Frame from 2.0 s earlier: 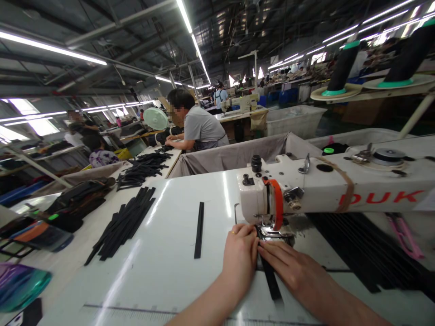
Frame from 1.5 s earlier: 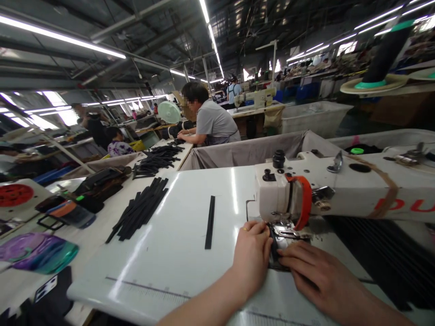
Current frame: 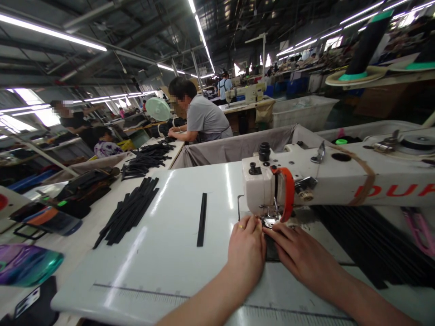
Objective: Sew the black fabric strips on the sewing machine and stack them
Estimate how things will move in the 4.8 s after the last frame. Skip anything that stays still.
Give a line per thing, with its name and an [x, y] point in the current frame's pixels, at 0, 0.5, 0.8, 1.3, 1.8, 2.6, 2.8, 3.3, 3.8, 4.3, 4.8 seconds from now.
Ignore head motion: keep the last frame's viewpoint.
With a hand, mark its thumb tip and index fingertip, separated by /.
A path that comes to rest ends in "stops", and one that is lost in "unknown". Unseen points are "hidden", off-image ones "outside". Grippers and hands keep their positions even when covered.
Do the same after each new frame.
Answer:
black fabric strip: [263, 224] [263, 224] [262, 222] [236, 189] [265, 276] [270, 272] [270, 273] [272, 272] [270, 252] [263, 233] [261, 226]
left hand: [262, 232]/[266, 226] [262, 232]/[268, 227] [262, 234]/[268, 228] [245, 206]/[251, 209] [257, 245]/[261, 238] [262, 249]/[267, 236] [262, 249]/[267, 235] [261, 246]/[268, 230] [261, 240]/[267, 229] [262, 241]/[269, 233] [260, 241]/[268, 239]
right hand: [279, 242]/[263, 230] [278, 242]/[262, 229] [279, 242]/[262, 230] [282, 244]/[266, 233] [274, 270]/[261, 246] [278, 266]/[265, 245] [279, 266]/[266, 245] [281, 265]/[265, 244] [285, 275]/[277, 277] [280, 256]/[266, 247] [280, 254]/[265, 240]

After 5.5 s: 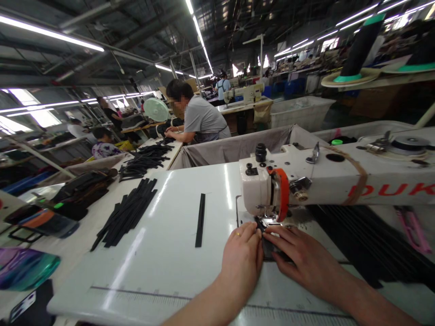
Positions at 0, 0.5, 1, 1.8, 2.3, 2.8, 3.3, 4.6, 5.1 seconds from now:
black fabric strip: [260, 225] [261, 226] [218, 212] [208, 220] stops
black fabric strip: hidden hidden [313, 222] [229, 291] [234, 316] [276, 286] [272, 281] [273, 274] [266, 250]
left hand: [258, 241]/[265, 233] [258, 240]/[265, 235] [236, 228]/[232, 215] [251, 230]/[257, 228] [267, 269]/[268, 287] [255, 227]/[257, 225] [258, 231]/[264, 235] [258, 230]/[261, 237] [257, 227]/[262, 234]
right hand: [276, 250]/[262, 235] [283, 244]/[272, 235] [326, 231]/[320, 234] [276, 273]/[256, 268] [279, 285]/[262, 279] [281, 263]/[259, 252] [275, 257]/[257, 243] [285, 254]/[259, 239] [281, 255]/[269, 262]

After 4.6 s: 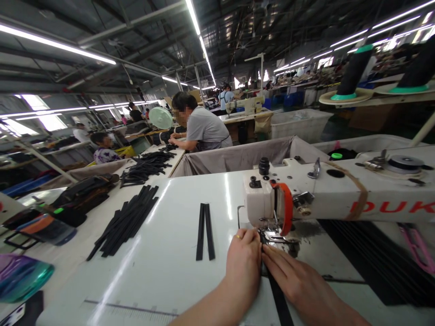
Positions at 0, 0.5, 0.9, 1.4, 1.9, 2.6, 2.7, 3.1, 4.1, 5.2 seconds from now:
black fabric strip: [200, 232] [200, 232] [200, 232] [200, 232] [200, 232] [200, 232] [201, 210] [158, 230] stops
black fabric strip: [209, 232] [209, 232] [209, 232] [209, 232] [209, 232] [209, 232] [206, 209] [165, 229] stops
black fabric strip: [277, 292] [268, 265] [264, 248] [263, 240] [262, 237] [260, 235] [260, 235] [260, 234] [269, 278] [269, 263]
left hand: [260, 242]/[263, 250] [259, 240]/[264, 248] [258, 241]/[265, 247] [260, 242]/[267, 246] [261, 239]/[264, 245] [237, 235]/[245, 227] [209, 231]/[217, 217] [234, 225]/[245, 221] [262, 253]/[268, 247] [261, 244]/[269, 247]
right hand: [288, 269]/[261, 253] [284, 271]/[272, 278] [282, 259]/[265, 255] [282, 252]/[264, 244] [282, 254]/[263, 246] [283, 254]/[264, 246] [283, 254]/[264, 246] [283, 257]/[263, 251] [277, 287]/[264, 262] [279, 272]/[267, 269]

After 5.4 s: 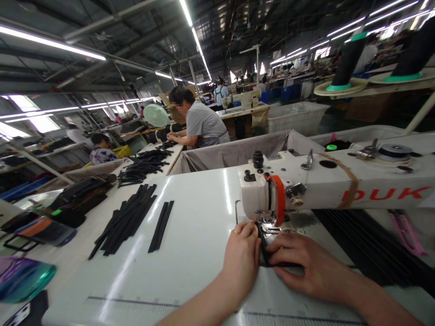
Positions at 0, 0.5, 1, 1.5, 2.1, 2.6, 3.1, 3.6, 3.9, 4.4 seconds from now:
black fabric strip: [263, 244] [259, 229] [260, 229] [260, 228] [259, 227] [226, 202] [201, 212] stops
black fabric strip: hidden hidden hidden hidden hidden [322, 214] [311, 244] [264, 257] [269, 282] [270, 278]
left hand: [258, 237]/[265, 238] [258, 239]/[266, 236] [258, 238]/[265, 234] [259, 237]/[264, 233] [256, 234]/[263, 232] [234, 219]/[237, 222] [258, 242]/[263, 248] [268, 247]/[268, 242] [253, 238]/[254, 227] [258, 237]/[267, 238]
right hand: [277, 266]/[270, 268] [272, 244]/[261, 239] [272, 244]/[257, 234] [272, 244]/[257, 235] [275, 243]/[264, 239] [335, 223]/[330, 227] [305, 243]/[303, 235] [294, 287]/[266, 274] [285, 267]/[258, 259] [287, 267]/[261, 253]

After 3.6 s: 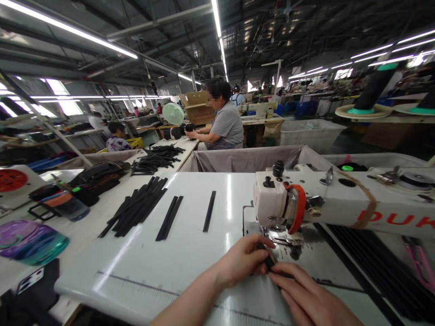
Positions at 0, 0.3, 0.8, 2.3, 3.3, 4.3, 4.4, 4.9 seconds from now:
black fabric strip: [209, 211] [209, 211] [209, 211] [209, 211] [209, 211] [201, 215] [190, 217] [190, 217]
black fabric strip: [271, 263] [272, 289] [274, 285] [270, 257] [267, 235] [225, 217] [258, 233] [269, 273]
left hand: [277, 253]/[275, 249] [259, 244]/[261, 233] [264, 243]/[274, 246] [263, 241]/[273, 246] [266, 245]/[274, 248] [248, 215]/[247, 222] [254, 228]/[253, 235] [265, 251]/[272, 246]
right hand: [300, 295]/[271, 279] [290, 276]/[263, 264] [292, 277]/[267, 259] [286, 271]/[273, 276] [284, 253]/[270, 246] [285, 258]/[270, 250] [278, 267]/[264, 252] [281, 301]/[267, 267]

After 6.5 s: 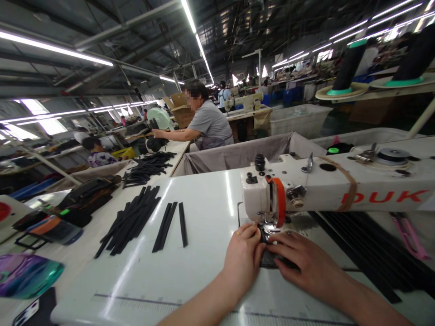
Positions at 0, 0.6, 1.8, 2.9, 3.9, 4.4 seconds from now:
black fabric strip: [263, 235] [262, 229] [241, 198] [209, 208] stops
black fabric strip: [349, 252] [349, 252] [324, 225] [278, 291] [276, 285] [269, 263]
left hand: [264, 243]/[268, 239] [261, 241]/[268, 236] [252, 227]/[254, 224] [258, 239]/[264, 244] [260, 237]/[266, 247] [258, 235]/[265, 241]
right hand: [278, 256]/[265, 249] [275, 250]/[264, 237] [323, 228]/[320, 230] [286, 264]/[261, 251] [286, 265]/[261, 252] [283, 264]/[266, 264]

